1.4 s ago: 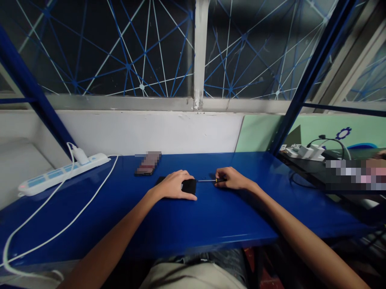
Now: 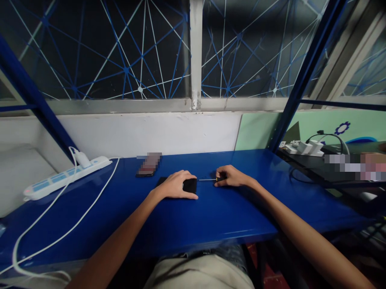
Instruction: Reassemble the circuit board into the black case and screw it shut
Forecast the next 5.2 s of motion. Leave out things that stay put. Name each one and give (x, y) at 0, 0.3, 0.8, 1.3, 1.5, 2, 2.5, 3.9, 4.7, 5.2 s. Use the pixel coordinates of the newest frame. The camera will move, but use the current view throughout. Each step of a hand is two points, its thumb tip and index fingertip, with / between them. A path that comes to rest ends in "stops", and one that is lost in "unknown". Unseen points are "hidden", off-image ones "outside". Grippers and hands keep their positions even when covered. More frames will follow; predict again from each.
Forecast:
black and yellow screwdriver: (218, 179) (218, 179) (218, 177) (215, 178) (216, 177) (218, 177) (221, 171) (216, 186) stops
right hand: (216, 186)/(220, 181) (215, 186)/(220, 180) (216, 184)/(220, 181) (215, 180)/(218, 180) (215, 181)/(218, 181) (216, 179)/(219, 179) (220, 173)/(222, 175) (216, 189)/(220, 191) (212, 188)/(220, 187) (211, 184)/(221, 189)

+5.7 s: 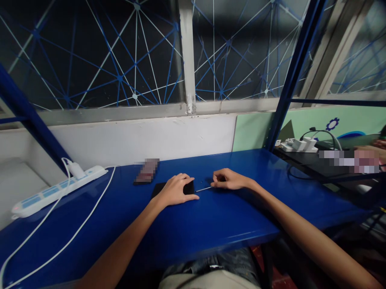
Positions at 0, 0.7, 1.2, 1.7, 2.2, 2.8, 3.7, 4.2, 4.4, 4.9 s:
left hand: (200, 198)/(196, 179) (200, 198)/(197, 179) (200, 198)/(196, 179) (200, 198)/(196, 179) (200, 198)/(197, 180) (200, 198)/(196, 179) (198, 197)/(198, 194) stops

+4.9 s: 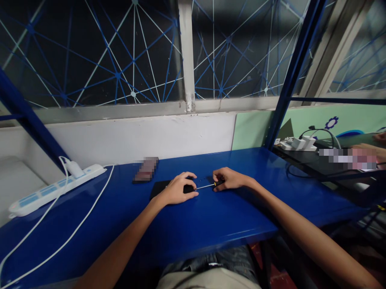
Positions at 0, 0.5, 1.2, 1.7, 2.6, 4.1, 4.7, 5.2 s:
black and yellow screwdriver: (216, 184) (217, 182) (220, 175) (221, 171) (219, 172) (211, 172) hidden hidden
black case: (174, 189) (173, 189) (177, 188) (183, 185) (186, 181) stops
left hand: (198, 194)/(197, 193) (198, 187)/(197, 191) (193, 197)/(195, 177) (201, 188)/(198, 175) (194, 188)/(191, 176) (182, 173)/(185, 170) (188, 185)/(184, 178) (184, 187)/(180, 180)
right hand: (216, 192)/(219, 183) (216, 189)/(220, 181) (218, 181)/(222, 178) (218, 177)/(223, 175) (216, 174)/(219, 172) (213, 167)/(210, 172) (192, 189)/(194, 177) (192, 192)/(195, 179)

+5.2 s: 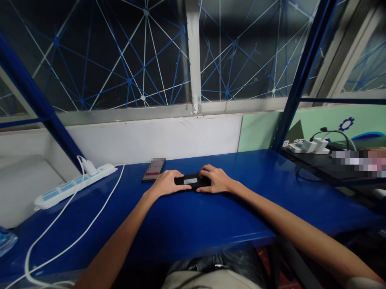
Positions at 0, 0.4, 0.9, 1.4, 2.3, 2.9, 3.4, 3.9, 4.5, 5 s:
black and yellow screwdriver: hidden hidden (213, 168) (213, 168) (213, 168) (213, 168) (213, 168) (213, 168) (213, 168) (222, 175)
green circuit board on black base plate: hidden (191, 185) (190, 189) (189, 195) (191, 190) (191, 185) (193, 185) (197, 193) (200, 198) (199, 197)
left hand: (190, 187)/(186, 180) (191, 187)/(186, 180) (187, 176)/(186, 179) (185, 176)/(186, 180) (180, 195)/(183, 190) (182, 180)/(184, 176) (181, 177)/(185, 174) (184, 184)/(186, 188) (188, 190)/(187, 194) (186, 188)/(188, 192)
right hand: (198, 192)/(201, 179) (202, 196)/(203, 182) (203, 200)/(204, 185) (204, 205)/(206, 191) (200, 190)/(204, 189) (200, 180)/(201, 177) (206, 176)/(205, 176) (210, 179)/(211, 183) (210, 182)/(213, 183) (219, 178)/(229, 179)

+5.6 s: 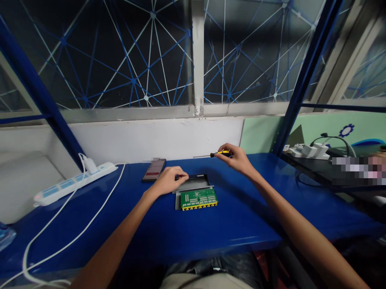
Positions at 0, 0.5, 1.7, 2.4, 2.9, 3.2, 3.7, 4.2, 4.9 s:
black and yellow screwdriver: (217, 153) (209, 151) (210, 164) (212, 165) (212, 166) (215, 166) (211, 165) stops
left hand: (187, 177)/(190, 179) (207, 168)/(208, 165) (209, 183)/(212, 183) (208, 183)/(211, 185) (211, 184)/(210, 185) (213, 184)/(213, 184) (208, 183)/(213, 186) stops
right hand: (216, 155)/(219, 155) (206, 152)/(209, 152) (207, 163)/(205, 155) (203, 168)/(204, 156) (202, 169)/(203, 156) (202, 169)/(203, 158) (202, 169)/(202, 159) (202, 169)/(202, 162) (202, 171)/(202, 165)

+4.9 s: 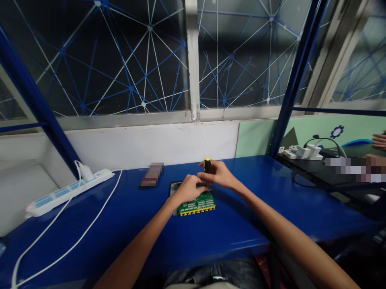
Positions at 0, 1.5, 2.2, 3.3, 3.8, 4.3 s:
black and yellow screwdriver: (207, 169) (207, 169) (209, 169) (210, 162) (225, 151) (211, 160)
left hand: (207, 188)/(211, 189) (208, 191)/(210, 190) (207, 190)/(212, 190) (208, 189)/(211, 189) (218, 179)/(219, 179) (205, 186)/(207, 186)
right hand: (199, 175)/(199, 169) (199, 175)/(199, 170) (199, 175)/(199, 170) (204, 164)/(205, 163) (218, 151)/(221, 152) (204, 161)/(209, 166)

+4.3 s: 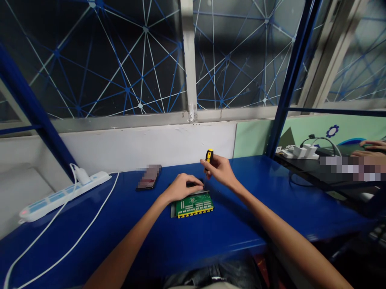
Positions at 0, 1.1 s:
black and yellow screwdriver: (209, 161) (194, 180)
left hand: (203, 187)/(205, 187) (195, 203)/(196, 204)
right hand: (202, 162)/(206, 167) (188, 186)/(195, 186)

